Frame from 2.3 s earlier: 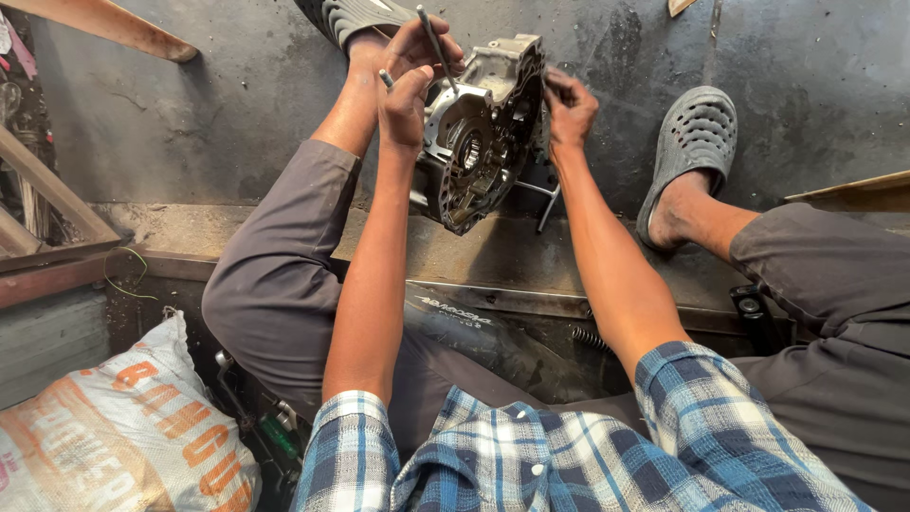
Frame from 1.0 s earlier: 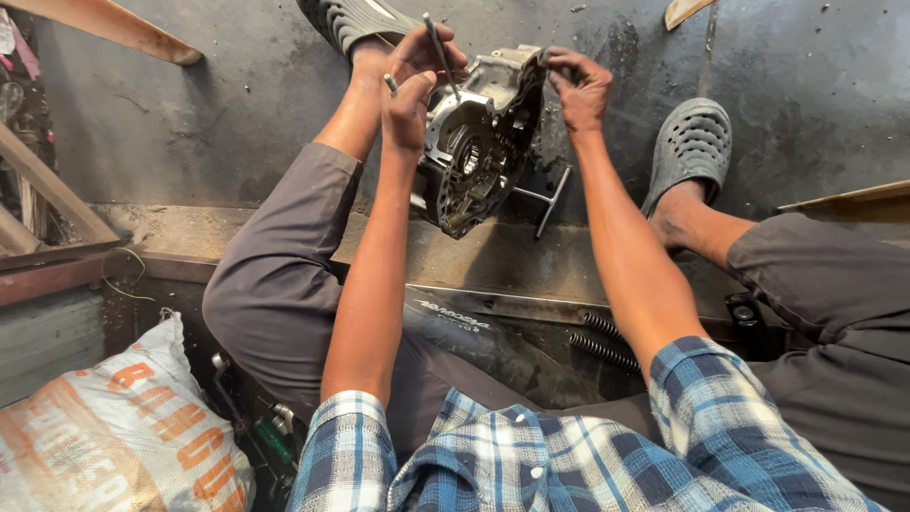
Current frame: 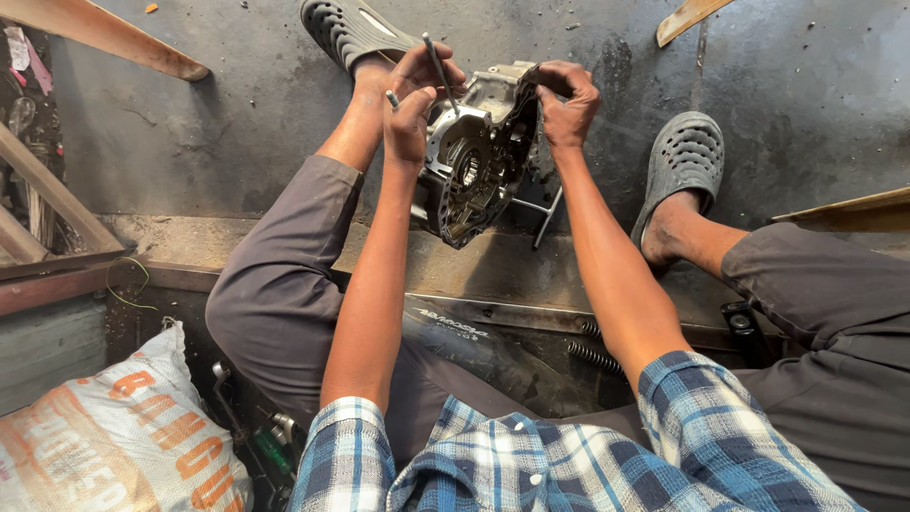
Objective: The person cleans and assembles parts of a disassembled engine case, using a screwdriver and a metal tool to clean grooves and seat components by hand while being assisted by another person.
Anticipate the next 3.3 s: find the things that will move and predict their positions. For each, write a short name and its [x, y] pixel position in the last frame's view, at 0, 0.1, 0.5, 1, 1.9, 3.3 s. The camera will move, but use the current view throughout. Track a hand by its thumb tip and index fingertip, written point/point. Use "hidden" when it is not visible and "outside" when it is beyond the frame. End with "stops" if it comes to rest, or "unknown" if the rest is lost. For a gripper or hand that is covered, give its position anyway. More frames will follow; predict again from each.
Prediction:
flat metal scraper blade: hidden hidden [543, 81] [547, 79] [533, 109] [531, 121]
right hand: [537, 88]/[541, 71] [537, 87]/[540, 75] [542, 81]/[547, 80] [554, 80]/[565, 78] [538, 101]/[541, 95] [535, 116]/[538, 105]

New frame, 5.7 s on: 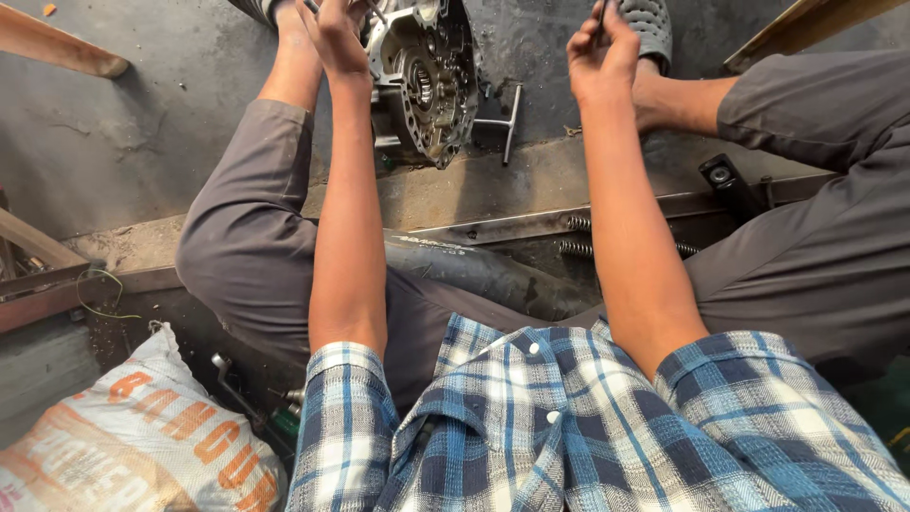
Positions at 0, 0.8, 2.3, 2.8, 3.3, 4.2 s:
metal engine case half: [424, 80] [432, 58] [437, 29] stops
flat metal scraper blade: [600, 20] [502, 85] [498, 54] [497, 62] [496, 64] [527, 11]
right hand: [613, 7]/[612, 7] [510, 89]/[506, 78] [497, 39]/[502, 42] [498, 45]/[503, 60] [501, 52]/[505, 62] [523, 25]/[516, 24]

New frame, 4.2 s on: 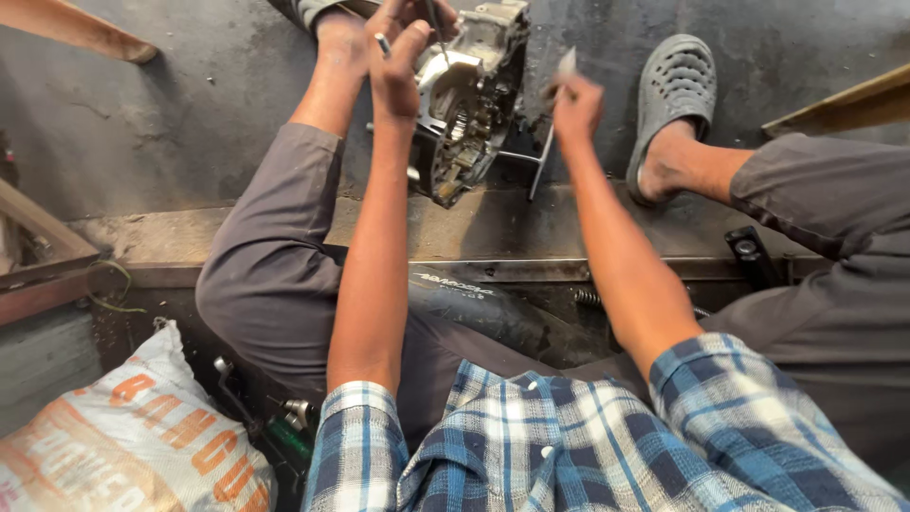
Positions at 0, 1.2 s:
flat metal scraper blade: [564, 68] [528, 85]
left hand: [422, 26]/[438, 6] [402, 19]/[409, 2]
right hand: [558, 81]/[551, 80] [518, 99]/[526, 97]

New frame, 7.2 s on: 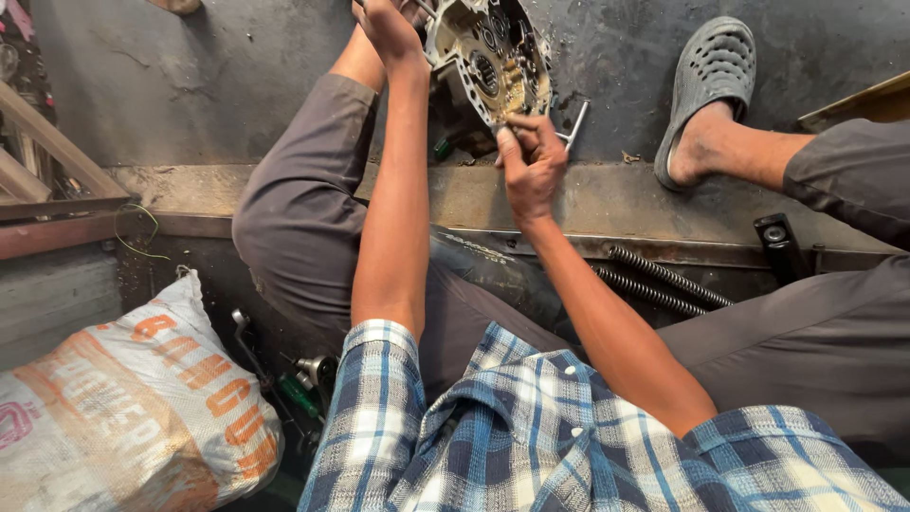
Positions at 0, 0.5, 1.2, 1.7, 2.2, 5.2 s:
metal engine case half: hidden [508, 20] [491, 61] [511, 63] [518, 56] [529, 36]
flat metal scraper blade: [505, 127] [457, 39] outside outside hidden hidden
right hand: [508, 130]/[511, 122] [457, 82]/[462, 36] [523, 32]/[525, 9] outside [560, 27]/[573, 3] [472, 147]/[470, 125]

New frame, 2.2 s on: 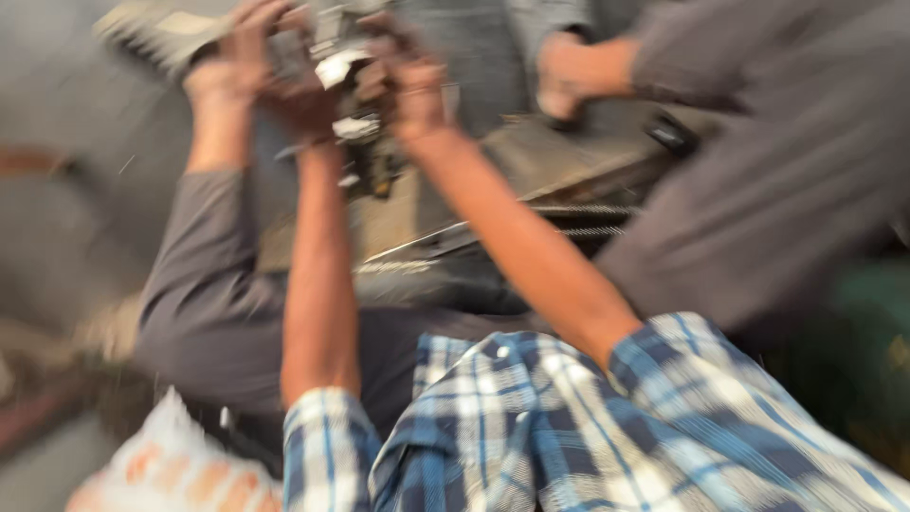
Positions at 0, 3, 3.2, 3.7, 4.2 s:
metal engine case half: [353, 92] [366, 62] [342, 68] [345, 69] [359, 86]
green-handled screwdriver: [321, 190] [321, 190] [323, 177] [363, 181] [425, 145]
left hand: [296, 29]/[281, 14] [305, 52]/[307, 59] [299, 53]/[311, 34] [299, 31]/[316, 15] [272, 35]/[283, 10]
right hand: [372, 52]/[374, 25] [372, 181]/[363, 160] [349, 209]/[333, 170] [383, 214]/[391, 199] [452, 118]/[453, 120]

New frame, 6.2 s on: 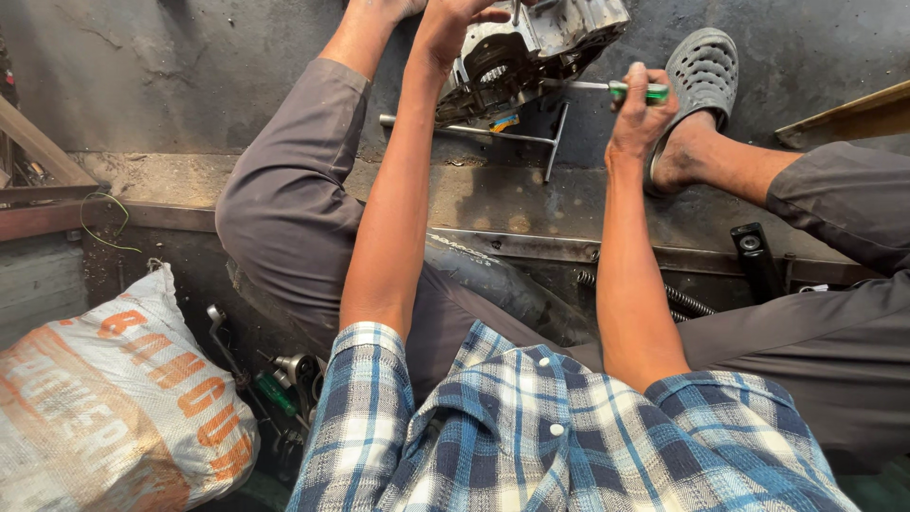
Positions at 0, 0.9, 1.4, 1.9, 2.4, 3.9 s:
green-handled screwdriver: [611, 88] [583, 125] [582, 124] [584, 131] [568, 134] [554, 122]
right hand: [640, 64]/[629, 83] [558, 107]/[549, 107] [560, 102]/[550, 100] [560, 111]/[550, 108] [545, 113]/[538, 107] [528, 106]/[519, 100]

